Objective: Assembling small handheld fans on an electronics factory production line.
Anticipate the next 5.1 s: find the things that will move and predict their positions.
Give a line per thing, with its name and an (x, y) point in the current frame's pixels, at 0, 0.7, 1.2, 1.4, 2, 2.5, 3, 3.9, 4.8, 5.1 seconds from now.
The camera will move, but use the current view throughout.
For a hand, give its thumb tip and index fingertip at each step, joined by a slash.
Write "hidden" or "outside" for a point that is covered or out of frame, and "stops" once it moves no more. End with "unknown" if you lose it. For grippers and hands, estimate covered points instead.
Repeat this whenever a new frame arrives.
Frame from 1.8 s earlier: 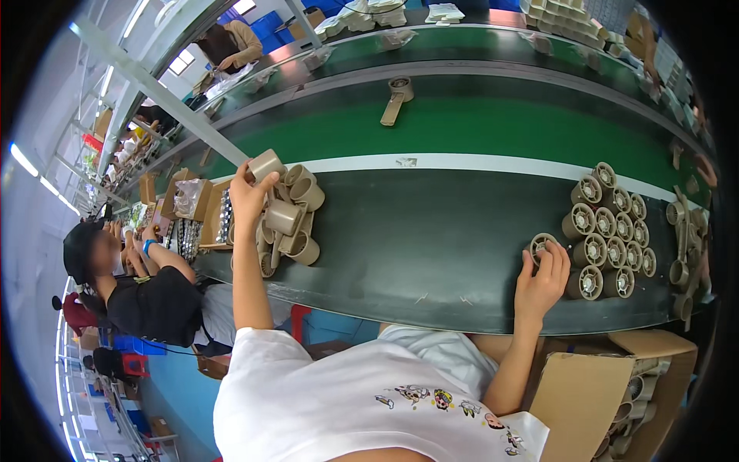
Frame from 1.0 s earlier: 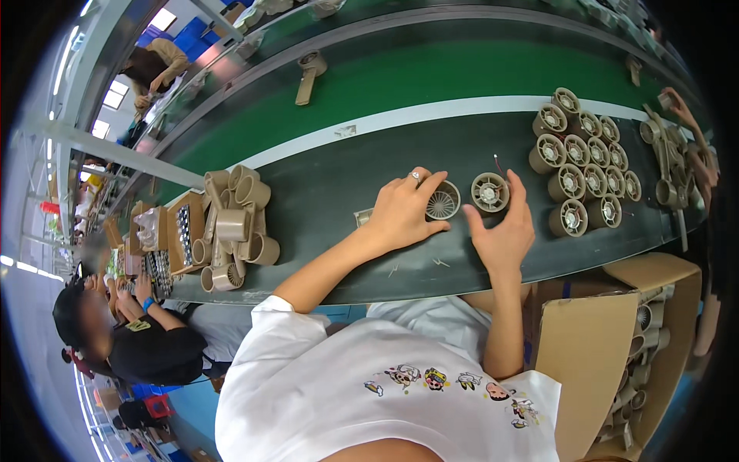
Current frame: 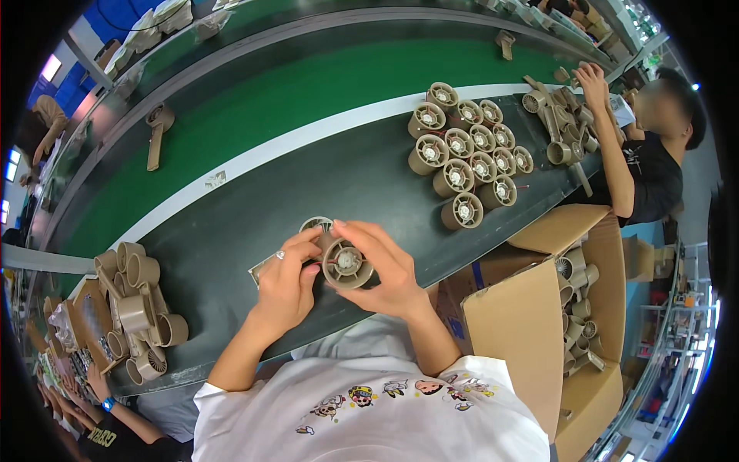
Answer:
beige fan housing with handle: (314, 233) (314, 233) (314, 233) (314, 233) (314, 233) (314, 233) (316, 236) (328, 242) (336, 243) (332, 251)
round fan motor unit with wire: (346, 262) (361, 275) (353, 274) (336, 245) (342, 273) (378, 308) (367, 259) (327, 245) stops
left hand: (322, 265)/(315, 248) (320, 276)/(321, 285) (306, 282)/(295, 296) (294, 265)/(286, 279) (287, 272)/(288, 280) (327, 306)/(315, 317) (307, 284)/(285, 249) (318, 261)/(314, 248) (316, 256)/(312, 251) (311, 260)/(307, 257)
right hand: (338, 275)/(337, 224) (353, 289)/(354, 239) (353, 287)/(357, 249) (336, 271)/(333, 237) (324, 292)/(327, 278) (366, 307)/(370, 296) (364, 264)/(358, 253) (342, 256)/(328, 245) (350, 267)/(358, 248) (347, 269)/(355, 251)

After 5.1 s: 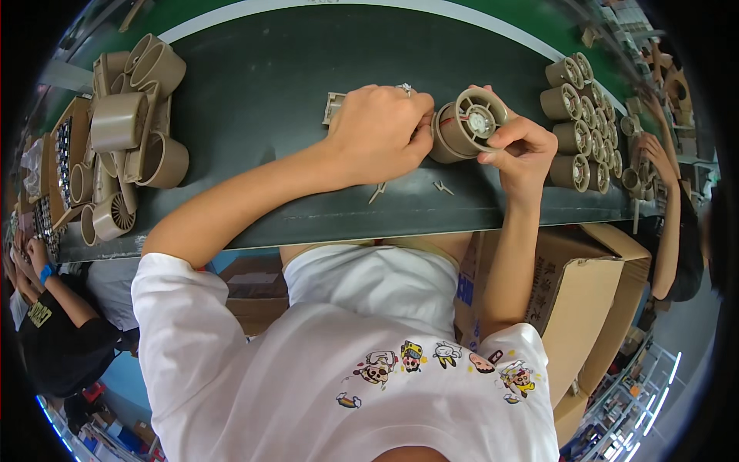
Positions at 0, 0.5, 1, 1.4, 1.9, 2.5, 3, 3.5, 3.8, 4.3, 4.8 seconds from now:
beige fan housing with handle: (441, 136) (441, 133) (440, 130) (446, 128) (450, 125) (453, 124) (448, 128) (445, 136) (438, 137) (438, 146) (440, 150)
round fan motor unit with wire: (475, 121) (474, 125) (477, 123) (477, 122) (479, 152) (477, 161) (470, 172) (473, 167) (473, 131) (465, 121) (472, 143)
left hand: (422, 131)/(414, 126) (421, 126)/(414, 118) (425, 126)/(412, 117) (427, 127)/(412, 114) (411, 142)/(415, 127) (416, 143)/(418, 131) (404, 144)/(403, 140) (416, 151)/(414, 136) (412, 132)/(407, 120) (413, 130)/(402, 127) (419, 141)/(411, 127)
right hand: (470, 161)/(490, 145) (466, 156)/(482, 143) (470, 147)/(485, 140) (466, 150)/(486, 142) (437, 177)/(502, 118) (446, 173)/(493, 127) (438, 187)/(497, 144) (440, 172)/(493, 143) (437, 140)/(489, 107) (467, 139)/(470, 69) (463, 169)/(463, 103)

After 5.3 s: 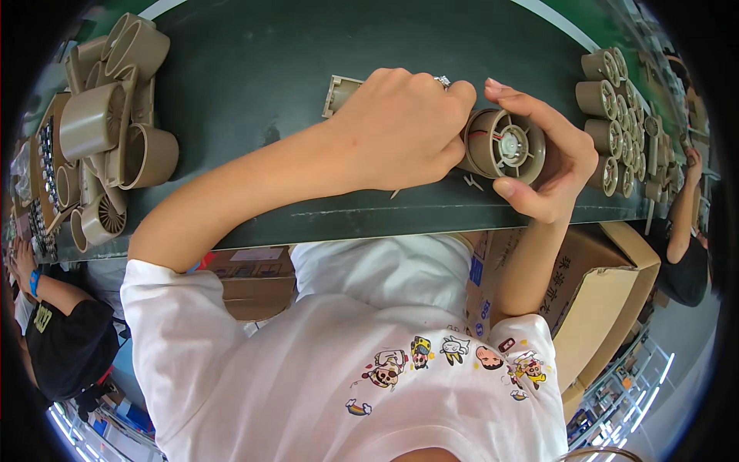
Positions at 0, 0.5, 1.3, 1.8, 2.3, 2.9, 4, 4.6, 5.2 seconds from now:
beige fan housing with handle: (470, 141) (465, 142) (457, 144) (454, 142) (464, 145) (460, 149) (474, 137) (467, 134) (465, 133)
round fan motor unit with wire: (507, 146) (509, 145) (493, 144) (495, 148) (508, 155) (493, 152) (496, 174) (486, 174) (486, 170)
left hand: (439, 127)/(437, 115) (424, 126)/(420, 114) (431, 135)/(412, 134) (416, 125)/(397, 125) (424, 131)/(402, 128) (420, 150)/(416, 138) (404, 163)/(410, 161) (411, 164)/(429, 144) (416, 162)/(427, 147)
right hand: (497, 178)/(504, 98) (480, 176)/(493, 104) (490, 175)/(498, 105) (484, 171)/(492, 107) (459, 149)/(484, 102) (463, 161)/(484, 106) (435, 209)/(514, 145) (447, 185)/(508, 130) (451, 180)/(503, 129)

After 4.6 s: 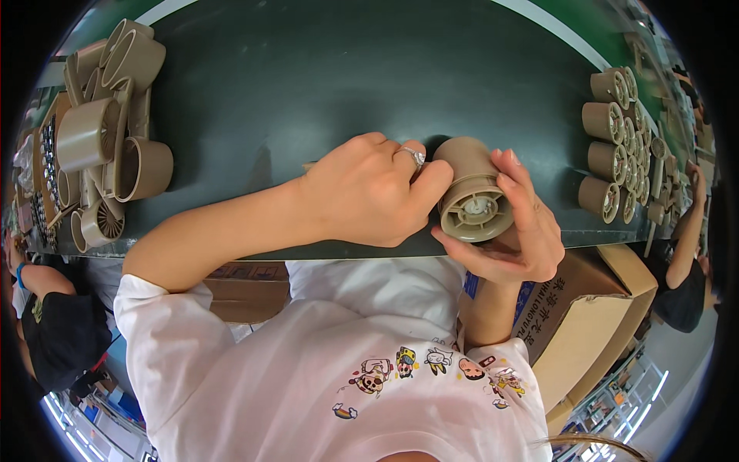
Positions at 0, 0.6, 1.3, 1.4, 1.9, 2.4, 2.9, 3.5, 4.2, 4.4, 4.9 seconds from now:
beige fan housing with handle: (461, 162) (458, 161) (441, 167) (448, 174) (471, 188) (500, 137) hidden hidden hidden hidden hidden
round fan motor unit with wire: (476, 207) (477, 201) (470, 161) (471, 165) (487, 179) (548, 142) hidden hidden hidden hidden hidden
beige fan housing with handle: (89, 135) (89, 135) (89, 135) (89, 135) (89, 135) (89, 135) (89, 135) (89, 135) hidden (138, 12) (449, 129)
left hand: (403, 186)/(422, 168) (408, 184)/(419, 171) (381, 160)/(402, 155) (377, 163)/(393, 158) (351, 167)/(362, 165) (340, 101)/(330, 100) unknown
right hand: (438, 210)/(504, 160) (442, 206)/(498, 159) (441, 187)/(479, 121) (437, 185)/(478, 125) (425, 179)/(479, 123) (413, 128)/(475, 76) (441, 122)/(457, 103) (547, 147)/(546, 137) (596, 157)/(601, 151) (594, 155)/(605, 152) (597, 149)/(625, 144)

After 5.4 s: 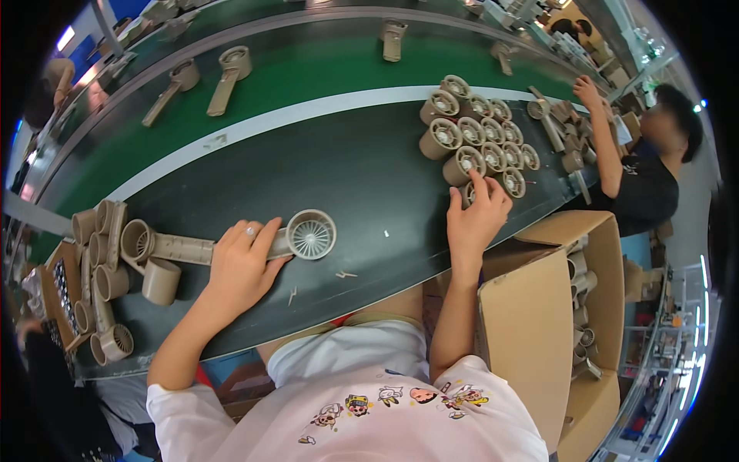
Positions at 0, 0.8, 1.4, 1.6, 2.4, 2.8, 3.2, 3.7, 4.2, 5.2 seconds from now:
beige fan housing with handle: (300, 237) (312, 231) (309, 231) (309, 231) (309, 231) (309, 231) (309, 231) (311, 231) (300, 237) (279, 250)
round fan motor unit with wire: (473, 195) (405, 230) (349, 291) (363, 291) (369, 297) (371, 302) (325, 277) (308, 234) (270, 240) (294, 242)
left hand: (283, 258)/(281, 222) (306, 261)/(292, 204) (297, 289)/(303, 292) (296, 302)/(296, 311) (291, 304)/(297, 314) (289, 310)/(287, 327) (296, 283)/(289, 283) (290, 259)/(282, 229) (309, 252)/(305, 239) (295, 246)/(287, 245)
right hand: (454, 192)/(471, 173) (394, 243)/(401, 201) (309, 301)/(322, 251) (318, 316)/(345, 270) (334, 340)/(343, 311) (329, 332)/(344, 310) (341, 288)/(348, 271) (349, 238)/(344, 224) (327, 244)/(322, 227) (348, 255)/(337, 239)

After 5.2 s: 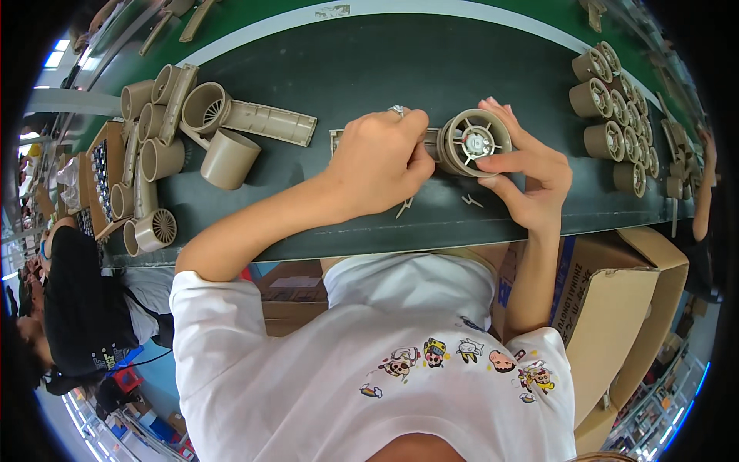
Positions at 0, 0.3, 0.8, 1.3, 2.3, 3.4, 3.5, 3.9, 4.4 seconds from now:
beige fan housing with handle: (442, 146) (457, 139) outside outside stops
round fan motor unit with wire: (476, 142) (483, 138) outside outside outside outside outside outside hidden
beige fan housing with handle: (219, 111) (219, 111) (219, 111) (219, 111) (396, 96) (469, 113) stops
round fan motor unit with wire: (591, 98) (591, 98) (591, 98) (591, 98) (587, 92) (544, 83) (553, 92) (520, 154) (520, 172)
left hand: (419, 147)/(409, 144) (394, 142)/(385, 140) (324, 19)/(311, 30) outside (325, 172)/(342, 166) (399, 149)/(407, 135) (410, 145)/(419, 123) (445, 164)/(447, 156) (439, 165)/(471, 148)
right hand: (480, 179)/(479, 155) (489, 182)/(471, 157) (470, 170)/(474, 127) (551, 124)/(565, 110) (572, 97)/(599, 83) (526, 88)/(555, 63) (538, 100)/(561, 68) (497, 167)/(534, 108) (477, 190)/(509, 161)

